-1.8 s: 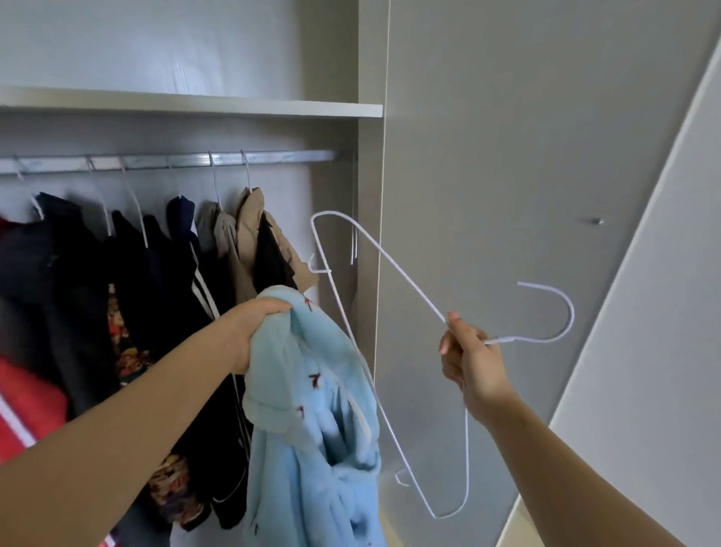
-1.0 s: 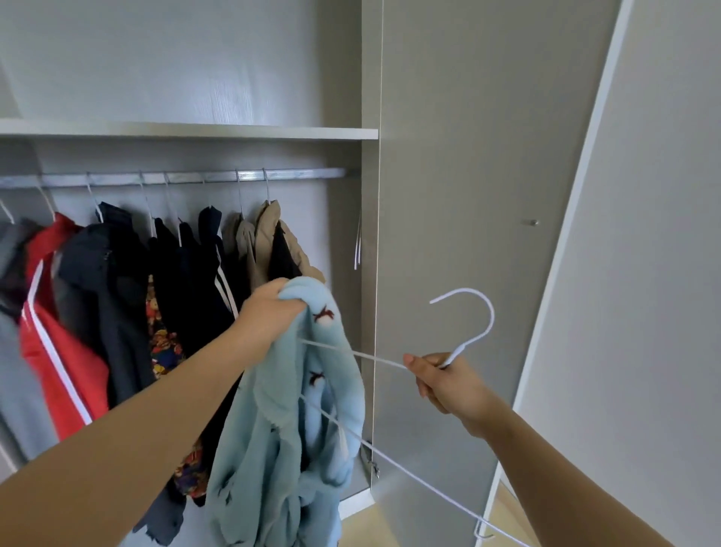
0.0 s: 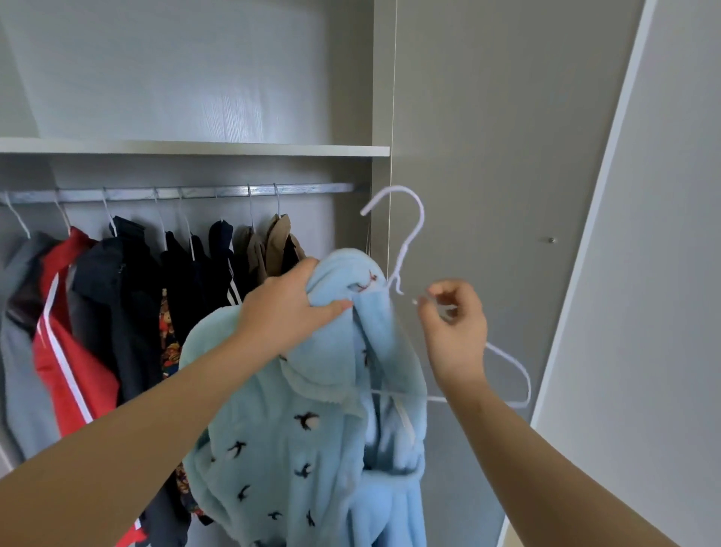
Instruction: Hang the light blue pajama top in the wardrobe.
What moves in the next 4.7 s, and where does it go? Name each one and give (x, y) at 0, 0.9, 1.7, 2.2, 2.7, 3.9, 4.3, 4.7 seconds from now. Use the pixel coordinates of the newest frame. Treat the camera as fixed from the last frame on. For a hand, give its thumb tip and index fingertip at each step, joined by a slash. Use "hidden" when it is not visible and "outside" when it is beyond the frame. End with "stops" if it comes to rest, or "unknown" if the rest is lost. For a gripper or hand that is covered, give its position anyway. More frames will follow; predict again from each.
light blue pajama top: (315, 417) (259, 400) (261, 407) (281, 412) (304, 414) (292, 426) (284, 432) (297, 423)
white wire hanger: (385, 333) (283, 282) (294, 273) (299, 284) (308, 277) (276, 314) (278, 309) (288, 294)
left hand: (351, 297)/(324, 277) (218, 254)/(211, 230) (250, 258)/(225, 235) (250, 263)/(238, 260) (247, 282)/(251, 287) (230, 308)/(227, 290) (242, 303)/(229, 301) (257, 286)/(240, 282)
right hand: (421, 298)/(426, 299) (387, 340)/(373, 340) (442, 316)/(436, 328) (435, 309)/(437, 333) (416, 348)/(399, 365) (426, 350)/(427, 342) (406, 315)/(407, 309) (411, 297)/(407, 298)

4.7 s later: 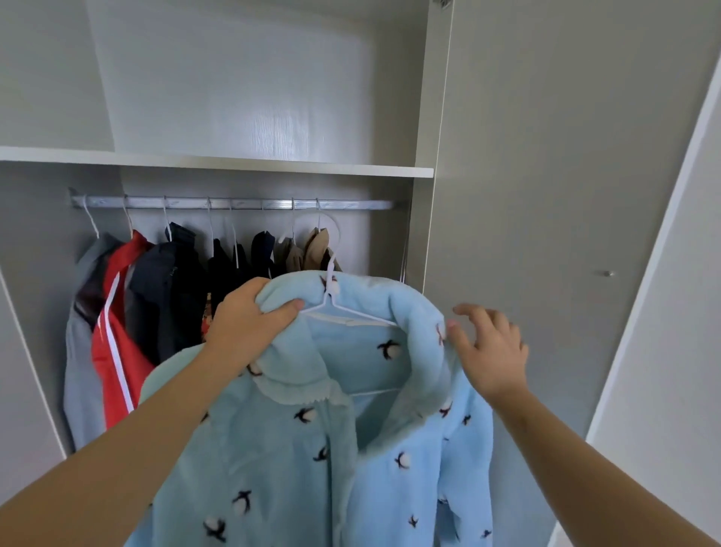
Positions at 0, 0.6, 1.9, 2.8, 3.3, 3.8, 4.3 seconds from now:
light blue pajama top: (332, 440) (357, 455) (406, 355) (355, 278) (356, 289) (352, 298) (366, 298)
white wire hanger: (332, 310) (373, 340) (406, 288) (362, 205) (358, 220) stops
left hand: (303, 300)/(287, 295) (319, 308)/(307, 300) (353, 285)/(364, 281) (331, 269)/(329, 269) (334, 269)/(333, 269) (336, 271)/(339, 273) (388, 337)/(392, 329)
right hand: (453, 321)/(447, 322) (425, 340)/(429, 384) (420, 315)/(414, 331) (363, 225)/(367, 236) (361, 248)/(364, 256) (366, 277)/(364, 285) (410, 354)/(420, 355)

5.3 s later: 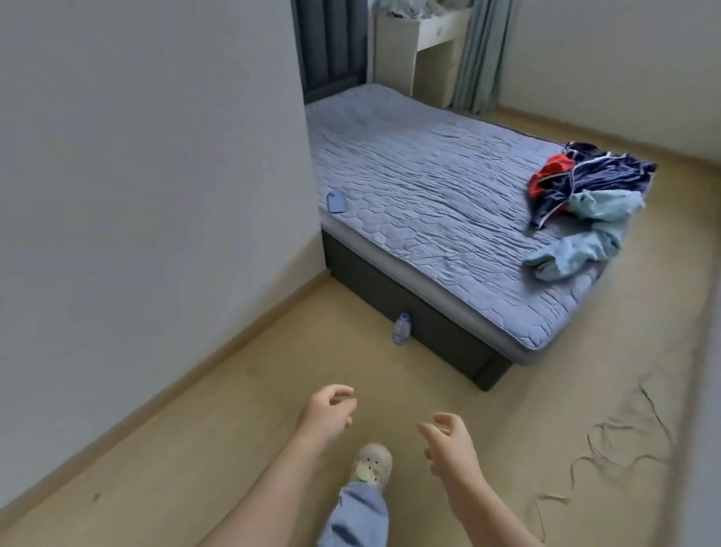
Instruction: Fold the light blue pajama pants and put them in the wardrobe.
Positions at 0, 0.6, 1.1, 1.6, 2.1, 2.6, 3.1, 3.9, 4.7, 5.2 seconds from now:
light blue pajama pants: (591, 237) (591, 237) (591, 237) (591, 237) (591, 237) (591, 237) (603, 237) (627, 191) (642, 69) (630, 52)
left hand: (350, 400)/(355, 392) (509, 280)/(515, 276) (628, 250)/(634, 249) (645, 207)/(650, 206) (636, 168)/(640, 167) (622, 184)/(624, 181) (624, 211)/(602, 216) (619, 150)/(608, 154) (667, 15)/(647, 9) outside
right hand: (417, 423)/(427, 417) (564, 320)/(565, 324) (695, 282)/(695, 283) (714, 223)/(713, 225) (686, 178)/(685, 182) (645, 181)/(638, 186) (629, 204)/(628, 201) (633, 150)/(638, 148) (670, 10)/(658, 11) (683, 12)/(663, 4)

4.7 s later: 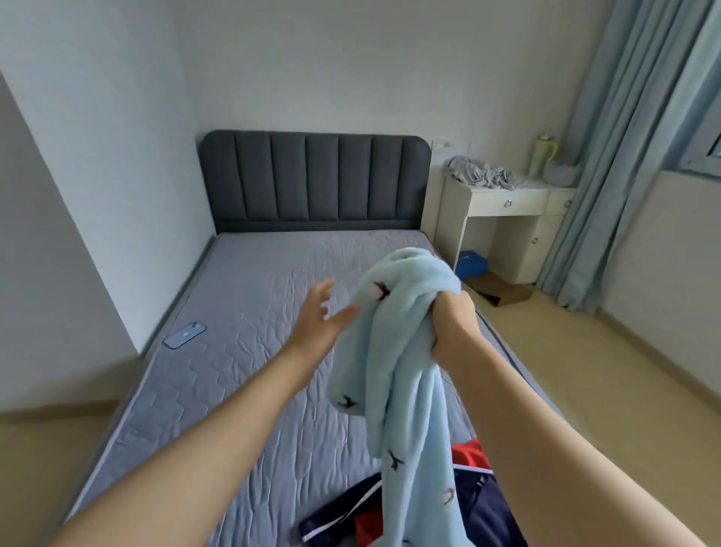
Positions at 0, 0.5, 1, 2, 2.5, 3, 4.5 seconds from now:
light blue pajama pants: (406, 378) (343, 336) (336, 315) (364, 355) (354, 350) (343, 346) (298, 205)
left hand: (363, 303)/(342, 276) (334, 247)/(337, 243) (288, 196)/(300, 192) (346, 251)/(339, 248) unknown
right hand: (435, 293)/(422, 286) (344, 313)/(373, 278) (371, 267)/(378, 263) (364, 263)/(369, 244) unknown

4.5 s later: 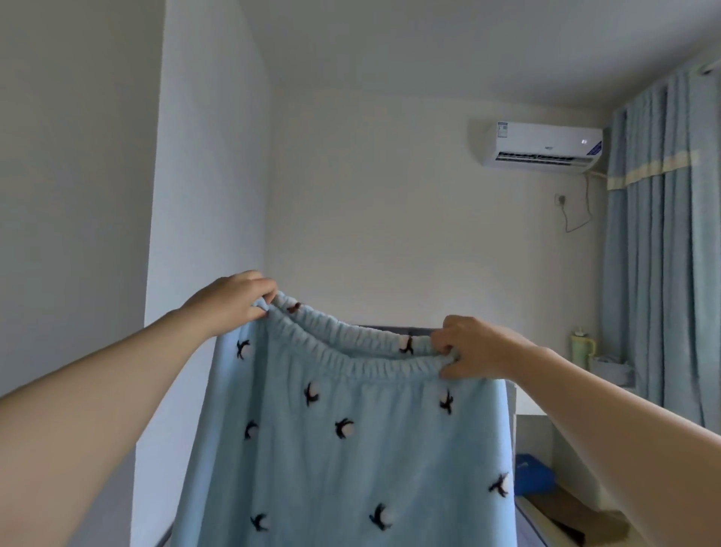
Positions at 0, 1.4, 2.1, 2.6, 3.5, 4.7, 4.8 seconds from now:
light blue pajama pants: (355, 445) (382, 462) (376, 473) (362, 485) (335, 495) (329, 386) (333, 406)
left hand: (263, 306)/(263, 301) (385, 325)/(374, 316) (395, 323)/(379, 324) (327, 354)/(327, 327) (275, 366)/(289, 360) (287, 296)/(281, 288) (287, 316)/(280, 313)
right hand: (435, 371)/(442, 351) (407, 330)/(403, 329) (389, 350)/(400, 346) (387, 421)/(416, 416) (373, 384)/(381, 376) (374, 309)/(380, 303) (378, 330)/(384, 328)

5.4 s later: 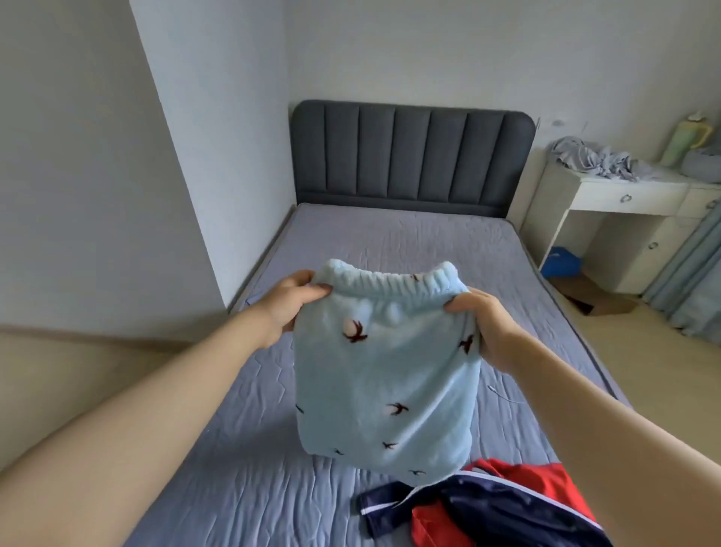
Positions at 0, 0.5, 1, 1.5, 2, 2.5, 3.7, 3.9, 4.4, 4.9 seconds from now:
light blue pajama pants: (385, 378) (368, 451) (360, 421) (360, 421) (357, 442) (350, 489) outside (333, 532) (333, 545) (333, 545)
left hand: (328, 286)/(333, 284) (330, 379)/(326, 378) (351, 370)/(336, 347) (349, 505)/(350, 472) (332, 508)/(341, 510) outside (304, 498)/(313, 506) (315, 466)/(328, 448) (330, 527)/(336, 495) (313, 524)/(306, 489)
right hand: (442, 309)/(432, 303) (410, 406)/(410, 404) (386, 377)/(398, 354) (359, 503)/(361, 471) (367, 530)/(362, 499) outside (358, 540)/(357, 543) (378, 489)/(378, 469) (346, 538)/(364, 513) (351, 546)/(385, 533)

